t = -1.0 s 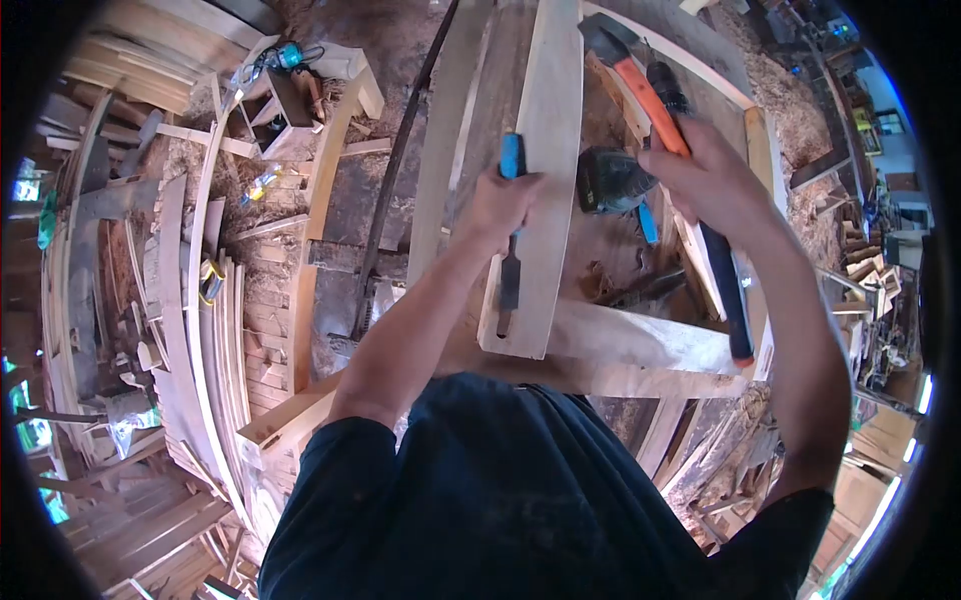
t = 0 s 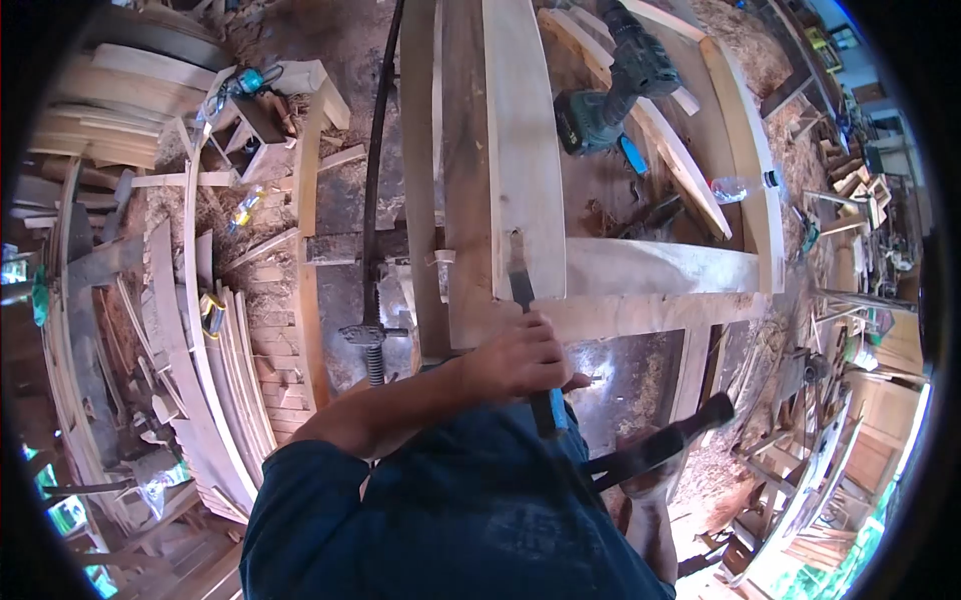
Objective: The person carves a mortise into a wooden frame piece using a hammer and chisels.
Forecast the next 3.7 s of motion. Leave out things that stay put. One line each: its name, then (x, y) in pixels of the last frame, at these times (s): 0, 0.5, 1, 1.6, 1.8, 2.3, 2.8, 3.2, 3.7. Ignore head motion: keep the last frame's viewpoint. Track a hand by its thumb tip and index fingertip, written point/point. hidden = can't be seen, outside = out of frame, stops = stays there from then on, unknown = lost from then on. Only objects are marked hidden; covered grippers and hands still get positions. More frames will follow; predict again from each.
blue-handled chisel: (536, 333) (525, 347) (522, 346) (525, 341) (524, 343) (525, 344) (524, 340) (484, 254) (513, 196)
orange and black claw hammer: (649, 468) (575, 490) (567, 480) (562, 444) (566, 435) (567, 440) (577, 442) (645, 328) (676, 272)
left hand: (577, 390)/(557, 379) (559, 389)/(545, 382) (549, 391)/(540, 383) (555, 374)/(540, 375) (555, 373)/(540, 375) (551, 371)/(541, 376) (550, 370)/(542, 372) (525, 260)/(508, 255) (525, 205)/(507, 187)
right hand: (615, 446)/(633, 435) (558, 449)/(573, 455) (561, 442)/(570, 454) (558, 441)/(565, 447) (559, 445)/(564, 440) (563, 433)/(565, 434) (559, 432)/(568, 425) (630, 346)/(641, 348) (631, 248)/(633, 231)

